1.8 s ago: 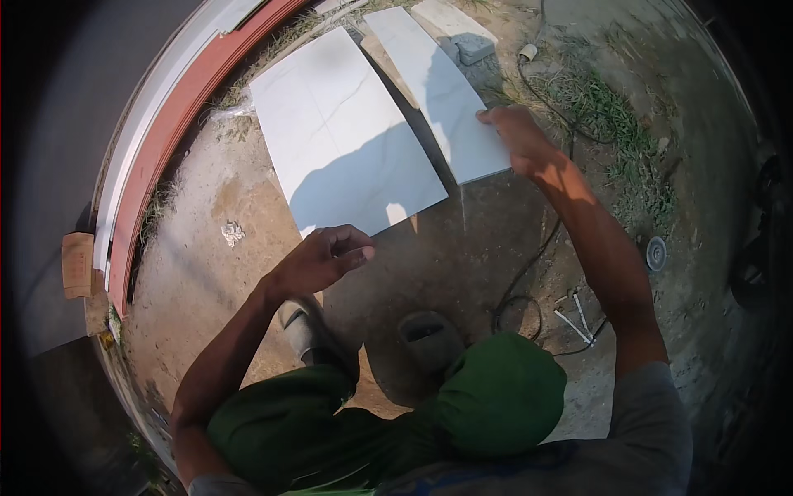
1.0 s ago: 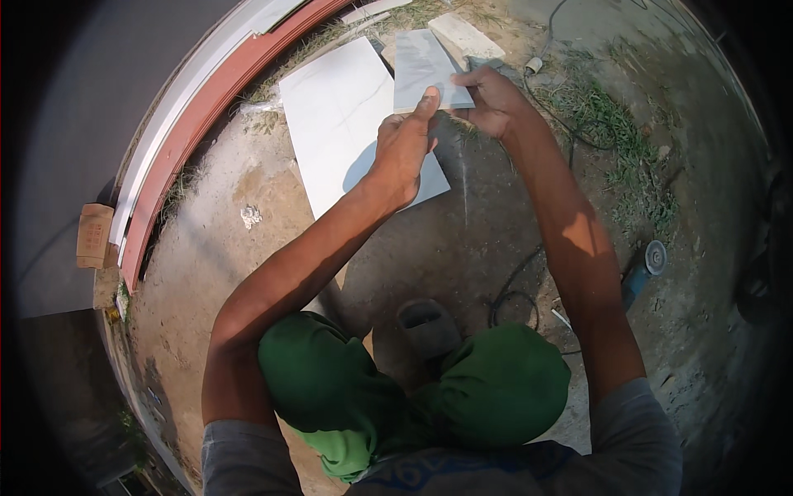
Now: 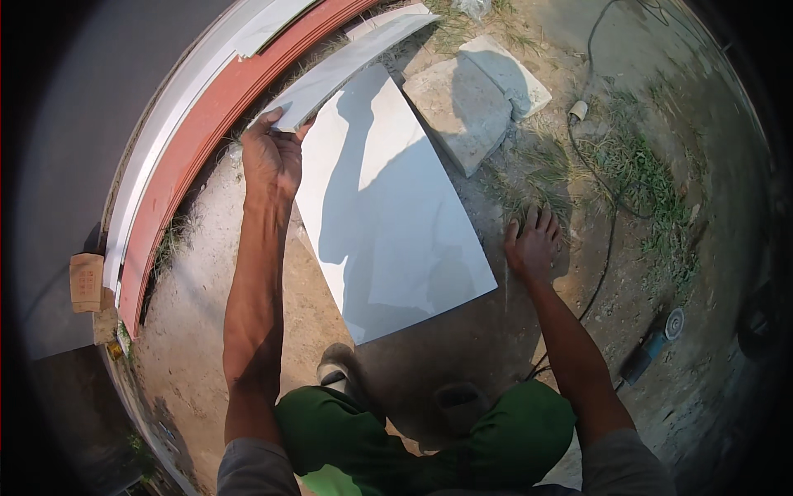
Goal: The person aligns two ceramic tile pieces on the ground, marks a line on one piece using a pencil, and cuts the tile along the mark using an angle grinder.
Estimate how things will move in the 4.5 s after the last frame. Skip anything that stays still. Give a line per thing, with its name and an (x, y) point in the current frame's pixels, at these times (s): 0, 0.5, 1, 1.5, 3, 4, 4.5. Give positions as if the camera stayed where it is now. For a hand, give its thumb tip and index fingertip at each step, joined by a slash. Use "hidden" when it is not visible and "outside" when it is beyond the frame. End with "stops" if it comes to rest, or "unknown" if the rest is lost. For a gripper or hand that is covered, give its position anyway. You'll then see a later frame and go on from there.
narrow white marble-look tile strip: (344, 64) (341, 58) (359, 46) stops
left hand: (278, 109)/(284, 103) (284, 83)/(288, 83) (316, 182)/(332, 177) (268, 389)/(281, 339) unknown
right hand: (517, 223)/(538, 204) (519, 228)/(539, 207) (519, 228)/(541, 208) (526, 223)/(537, 203) (530, 254)/(543, 245) stops

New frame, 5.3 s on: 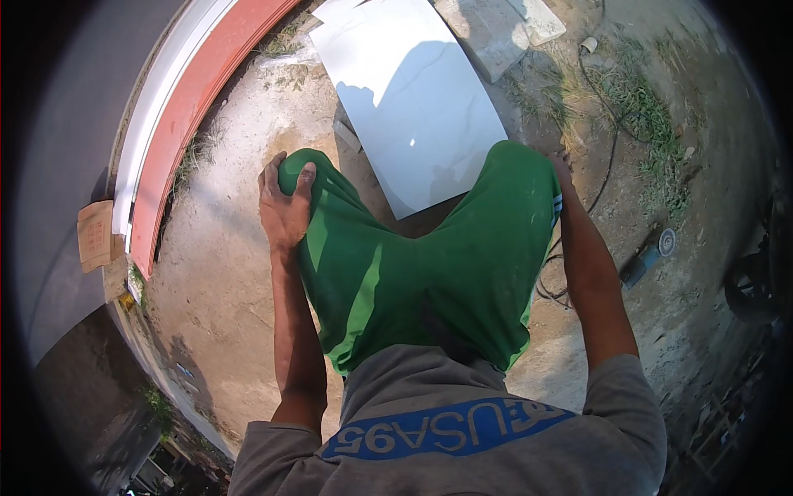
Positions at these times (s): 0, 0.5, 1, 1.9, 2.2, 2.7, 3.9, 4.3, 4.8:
left hand: (309, 167)/(284, 156) (303, 170)/(278, 160) (300, 163)/(282, 160) (280, 165)/(306, 171) (309, 43)/(314, 45) outside outside outside outside
right hand: (540, 159)/(549, 158) (530, 162)/(541, 155) (533, 157)/(547, 151) (522, 131)/(538, 137) (490, 29)/(511, 17) unknown

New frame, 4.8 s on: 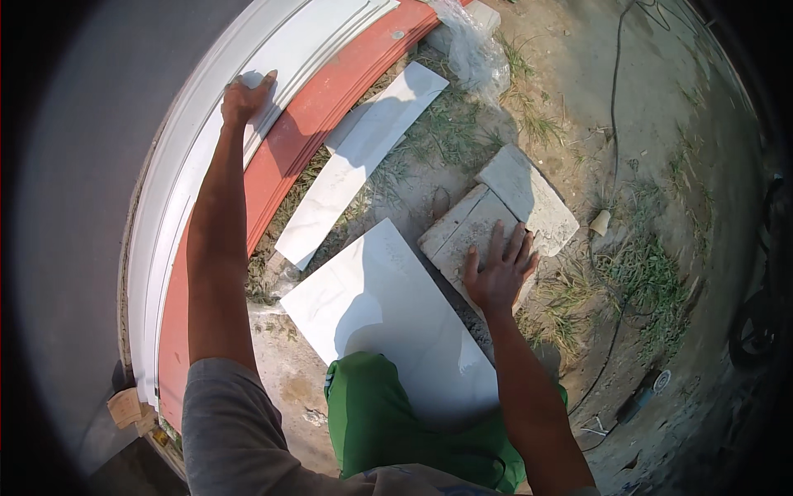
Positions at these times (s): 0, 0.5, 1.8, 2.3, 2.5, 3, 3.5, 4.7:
long white marble-look tile strip: (297, 43) (267, 110) (259, 127) (246, 153) (181, 222) (361, 447) (452, 416) (413, 409)
left hand: (279, 73)/(247, 72) (270, 137)/(242, 138) (207, 195)/(215, 187) (202, 196)/(215, 187) (111, 274)/(120, 247) outside (353, 364)/(342, 343) (361, 390)/(353, 369)
right hand: (475, 250)/(503, 224) (479, 247)/(507, 220) (483, 245)/(510, 221) (479, 242)/(506, 217) (477, 238)/(505, 213) (652, 280)/(629, 242) (540, 440)/(529, 434) (482, 462)/(477, 457)

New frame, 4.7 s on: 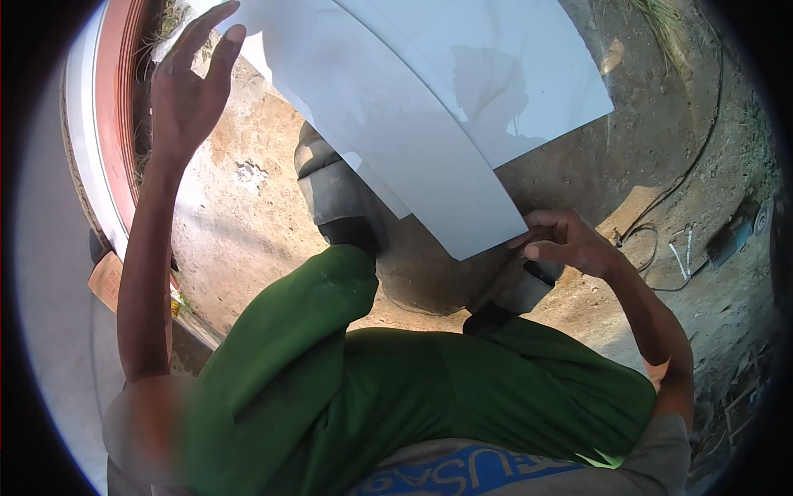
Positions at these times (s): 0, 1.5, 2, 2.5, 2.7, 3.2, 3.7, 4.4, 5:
large white marble-look tile: (446, 68) (446, 68) (446, 68) (446, 68) (446, 68) (446, 68) (446, 68) (334, 9) (308, 90)
long white marble-look tile strip: (384, 118) (405, 121) (382, 102) (359, 89) (340, 64) (349, 43) (344, 53) (301, 56) (283, 159)
left hand: (238, 37)/(233, 10) (347, 31)/(334, 1) (485, 242)/(459, 236) (342, 2)/(259, 12) outside/(243, 2) outside outside outside (163, 96)/(176, 116)
right hand: (525, 249)/(513, 241) (507, 206)/(489, 223) (523, 204)/(510, 217) (493, 222)/(483, 235) (483, 194)/(471, 211) (508, 170)/(503, 180) (531, 200)/(525, 189) (538, 165)/(525, 181) (499, 205)/(493, 213)

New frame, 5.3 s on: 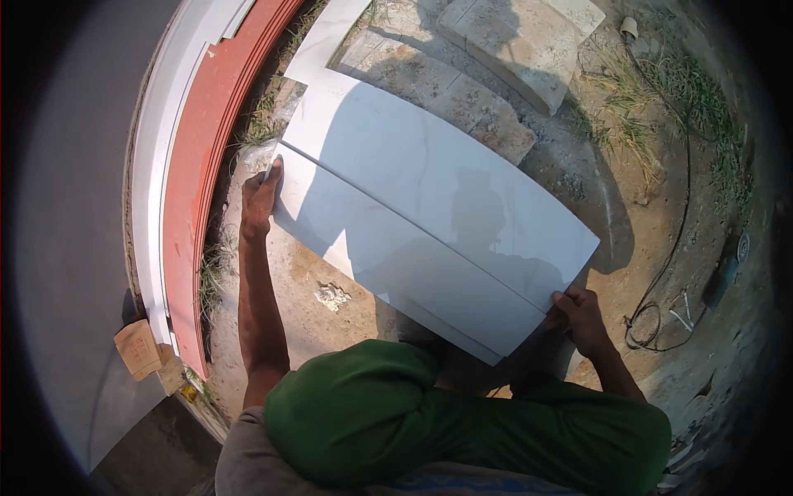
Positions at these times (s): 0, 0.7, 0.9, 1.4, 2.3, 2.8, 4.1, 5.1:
large white marble-look tile: (428, 211) (449, 152) (452, 164) stops
long white marble-look tile strip: (396, 250) (418, 180) (422, 188) (425, 194) (450, 217) (441, 202) (420, 182) (427, 183)
left hand: (281, 161)/(286, 178) (303, 78)/(302, 89) (299, 80)/(298, 85) (288, 82)/(273, 84) (324, 190)/(305, 166) (455, 401)/(433, 403) (317, 97)/(287, 94) (309, 87)/(278, 89)
right hand: (556, 295)/(549, 304) (565, 241)/(558, 253) (567, 233)/(561, 247) (555, 249)/(549, 266) (555, 255)/(553, 267) (545, 264)/(549, 258) (553, 278)/(553, 261) (560, 269)/(560, 256)

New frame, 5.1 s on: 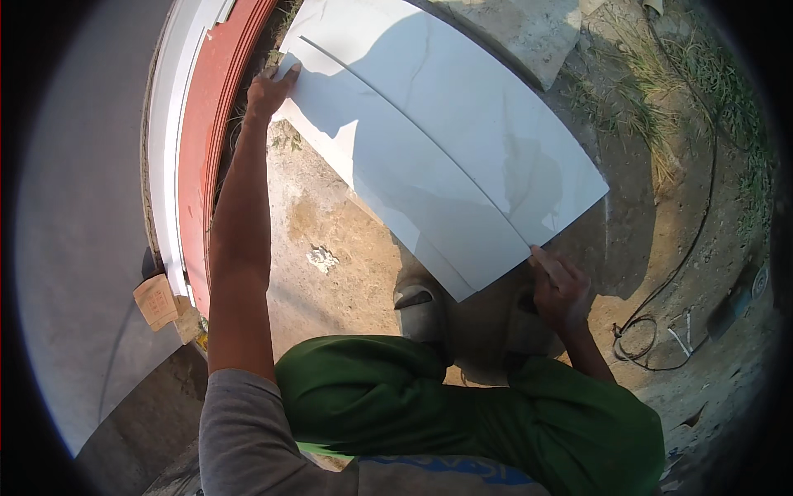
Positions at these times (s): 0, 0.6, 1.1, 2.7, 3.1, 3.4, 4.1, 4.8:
long white marble-look tile strip: (399, 161) (403, 189) (406, 188) (397, 162) (398, 163) (396, 162) (406, 184) (402, 177)
left hand: (297, 70)/(272, 72) (281, 76)/(269, 77) (279, 75)/(269, 74) (297, 79)/(276, 79) (298, 80)/(277, 79) (296, 75)/(276, 75) (282, 77)/(271, 76) (291, 82)/(276, 81)

